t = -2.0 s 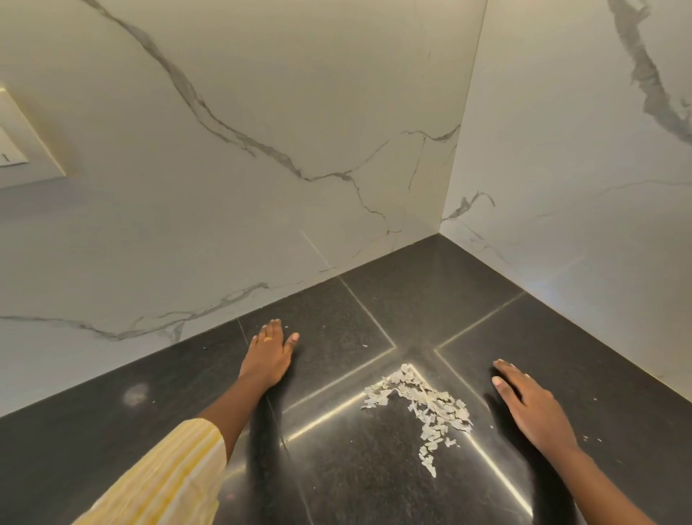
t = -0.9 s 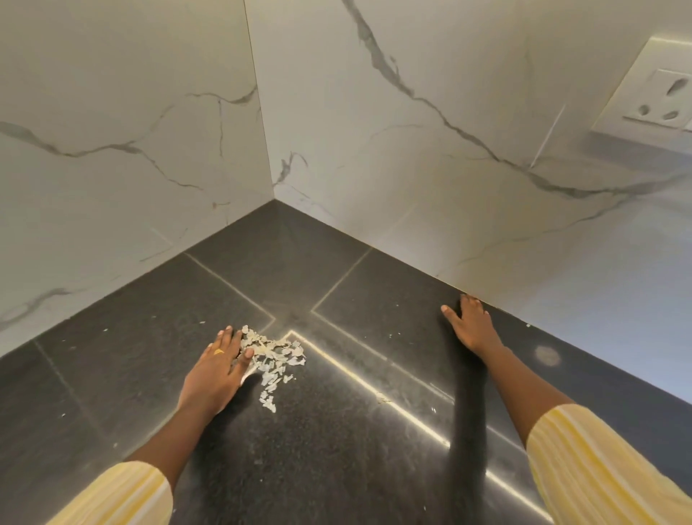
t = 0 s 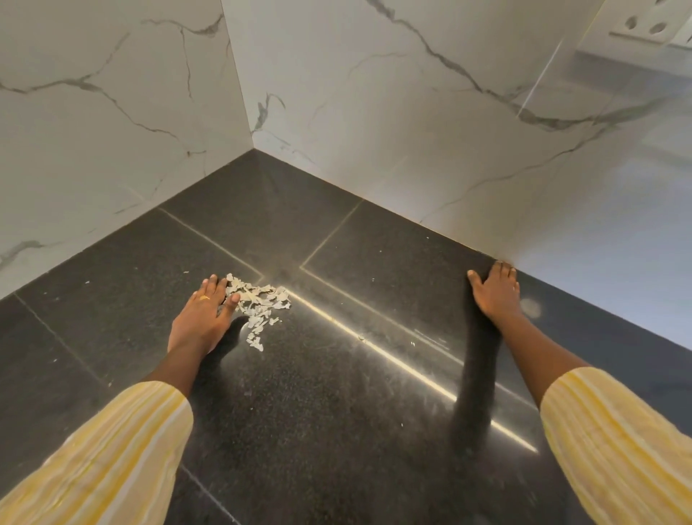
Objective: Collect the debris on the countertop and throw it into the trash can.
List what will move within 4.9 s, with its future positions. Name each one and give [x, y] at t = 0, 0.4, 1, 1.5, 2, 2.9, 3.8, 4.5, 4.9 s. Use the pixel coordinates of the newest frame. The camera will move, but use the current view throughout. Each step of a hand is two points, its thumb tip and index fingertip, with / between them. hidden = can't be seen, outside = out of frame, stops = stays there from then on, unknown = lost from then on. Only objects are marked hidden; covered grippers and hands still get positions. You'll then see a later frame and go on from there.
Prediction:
white debris flakes: [258, 304] [258, 304] [250, 311] [252, 306] [241, 324] [232, 300] [177, 325] [215, 343] [257, 375]
left hand: [235, 294]/[223, 276] [234, 296]/[221, 278] [209, 307]/[214, 294] [170, 310]/[198, 297] [166, 292]/[195, 282] [196, 289]/[232, 275] [149, 314]/[164, 292] [180, 331]/[200, 306] [216, 358]/[240, 338]
right hand: [470, 273]/[499, 262] [421, 275]/[449, 264] [343, 312]/[347, 311] [254, 307]/[294, 278] [205, 301]/[205, 279] [217, 307]/[207, 294] [185, 355]/[223, 314] [248, 310]/[244, 311] [267, 341]/[249, 362]

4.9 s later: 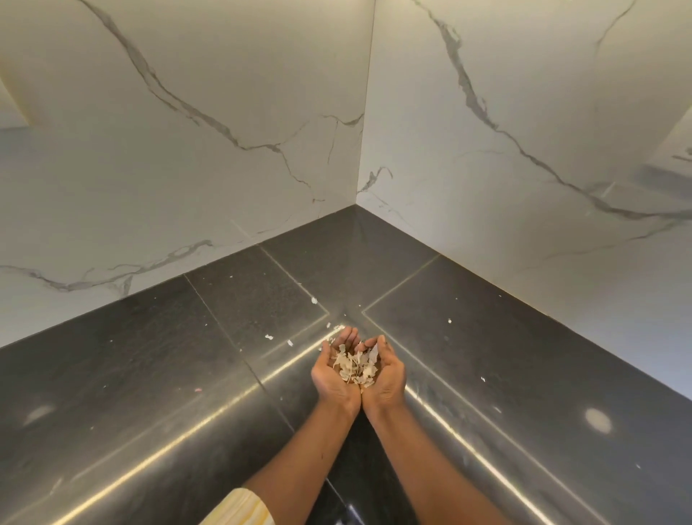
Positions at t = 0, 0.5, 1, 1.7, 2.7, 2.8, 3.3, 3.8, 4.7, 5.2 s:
white debris flakes: [356, 365] [355, 464] outside outside hidden hidden hidden hidden hidden hidden
small bunch of white debris flakes: hidden [334, 341] [334, 341] [334, 341] [334, 341] [334, 341] [334, 341] [334, 341] [334, 341] [318, 350]
left hand: [330, 342]/[353, 329] [329, 427]/[358, 426] outside outside unknown
right hand: [374, 335]/[362, 345] [369, 424]/[359, 430] outside outside unknown

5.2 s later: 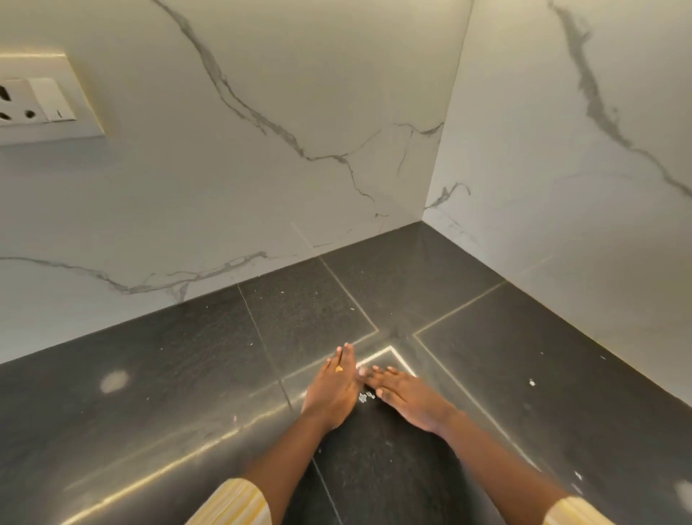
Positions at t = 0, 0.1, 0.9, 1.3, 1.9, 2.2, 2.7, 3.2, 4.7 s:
small bunch of white debris flakes: [365, 395] [369, 404] [407, 499] [406, 523] outside outside outside outside outside
left hand: [362, 367]/[349, 342] [377, 394]/[365, 362] [336, 487]/[367, 464] outside outside outside outside outside outside
right hand: [371, 387]/[359, 371] [372, 408]/[365, 388] [431, 494]/[419, 453] [394, 509]/[373, 480] outside/[425, 485] outside outside/[361, 517] outside outside

